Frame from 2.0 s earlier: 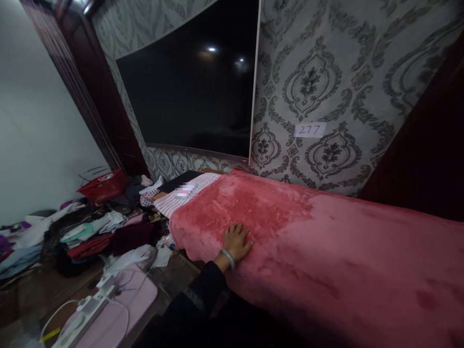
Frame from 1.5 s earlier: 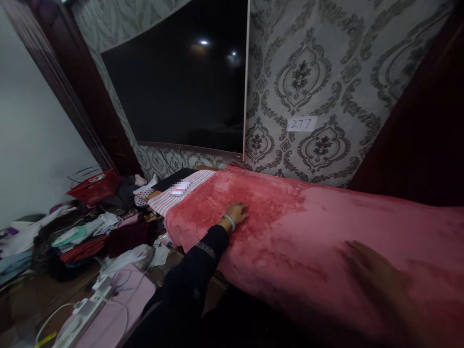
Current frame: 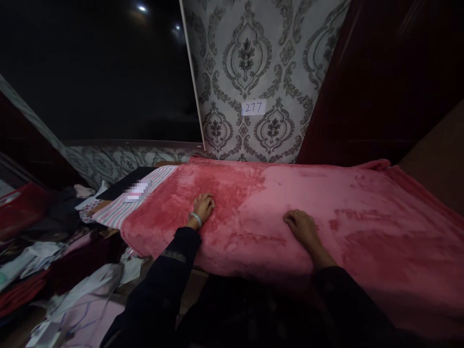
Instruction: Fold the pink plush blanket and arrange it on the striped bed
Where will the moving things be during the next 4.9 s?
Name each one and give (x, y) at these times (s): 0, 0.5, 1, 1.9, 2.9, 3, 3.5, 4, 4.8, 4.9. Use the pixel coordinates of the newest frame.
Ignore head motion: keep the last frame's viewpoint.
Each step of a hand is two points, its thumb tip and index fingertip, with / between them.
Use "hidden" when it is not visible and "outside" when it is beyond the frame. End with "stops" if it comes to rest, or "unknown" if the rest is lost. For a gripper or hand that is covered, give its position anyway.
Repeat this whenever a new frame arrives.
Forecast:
pink plush blanket: (294, 220) (290, 219) (286, 218) (276, 212) (279, 217) (279, 217) (286, 220) (278, 220) (281, 215) (280, 214)
left hand: (211, 205)/(213, 207) (212, 194)/(213, 197) (215, 197)/(214, 201) (185, 203)/(187, 200) (185, 188)/(185, 190) (183, 188)/(182, 189) (230, 214)/(234, 206) (221, 198)/(223, 202) (211, 184)/(212, 186) (211, 187)/(211, 191)
right hand: (286, 219)/(285, 220) (284, 214)/(281, 214) (226, 207)/(226, 208) (232, 212)/(232, 218) (234, 210)/(228, 211) (234, 210)/(227, 211) (233, 207)/(228, 212) (300, 212)/(298, 204) (311, 200)/(305, 199) (304, 202)/(297, 203)

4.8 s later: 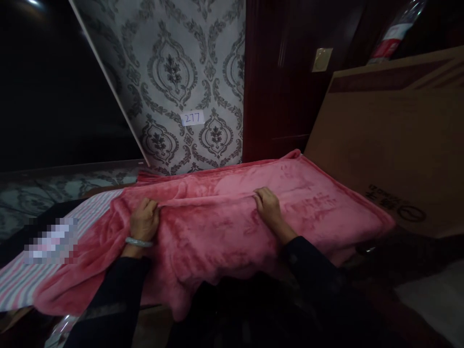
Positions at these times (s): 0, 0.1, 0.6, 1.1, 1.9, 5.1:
pink plush blanket: (232, 217) (231, 217) (224, 220) (222, 218) (223, 216) (233, 204)
left hand: (159, 206)/(161, 208) (161, 209)/(162, 213) (223, 216)/(225, 210) (219, 216)/(222, 216) (215, 216)/(218, 215) (94, 152)/(88, 153)
right hand: (254, 196)/(250, 196) (249, 200)/(246, 202) (246, 204)/(242, 205) (306, 205)/(297, 192) (297, 209)/(290, 202) (310, 123)/(313, 120)

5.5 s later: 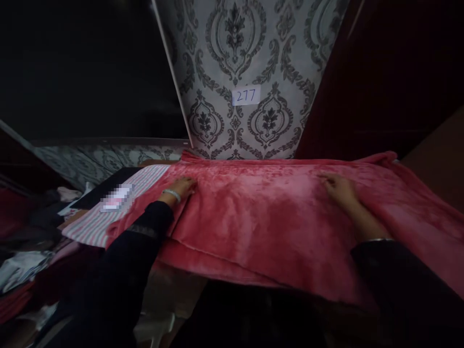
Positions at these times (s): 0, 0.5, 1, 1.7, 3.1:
pink plush blanket: (286, 220) (283, 223) (291, 233) (286, 231) (288, 234)
left hand: (193, 190)/(197, 184) (149, 222)/(148, 214) unknown
right hand: (323, 181)/(316, 176) (252, 263)/(246, 242) (284, 242)/(270, 226) (265, 277)/(254, 251) (279, 282)/(264, 270)

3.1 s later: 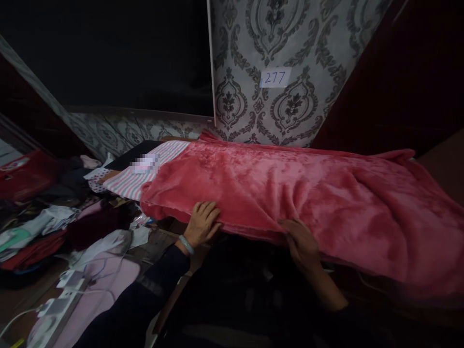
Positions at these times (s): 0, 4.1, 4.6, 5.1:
pink plush blanket: (301, 198) (289, 191) (282, 192) (272, 194)
left hand: (216, 220)/(220, 211) (166, 199)/(166, 203) (177, 224)/(178, 218) (175, 219)/(179, 225)

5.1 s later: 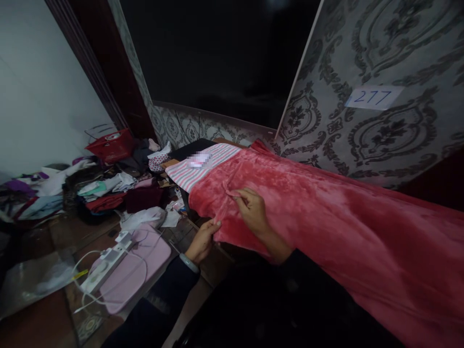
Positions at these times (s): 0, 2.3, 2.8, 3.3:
pink plush blanket: (359, 242) (386, 243) (376, 245) (376, 243)
left hand: (224, 222)/(224, 228) (263, 137)/(260, 131) unknown
right hand: (235, 197)/(226, 196) (448, 225)/(425, 216) (367, 266)/(347, 244) (359, 286)/(342, 264)

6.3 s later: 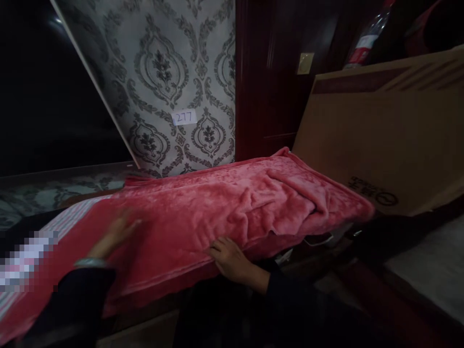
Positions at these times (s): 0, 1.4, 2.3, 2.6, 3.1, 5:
pink plush blanket: (214, 217) (214, 210) (219, 218) (218, 220) (218, 214) (230, 192)
left hand: (151, 214)/(146, 206) (199, 206)/(196, 198) stops
right hand: (214, 256)/(204, 255) (234, 219)/(226, 215) (267, 215)/(259, 202) (277, 192)/(271, 189) (265, 206)/(266, 213) (277, 148)/(273, 146)

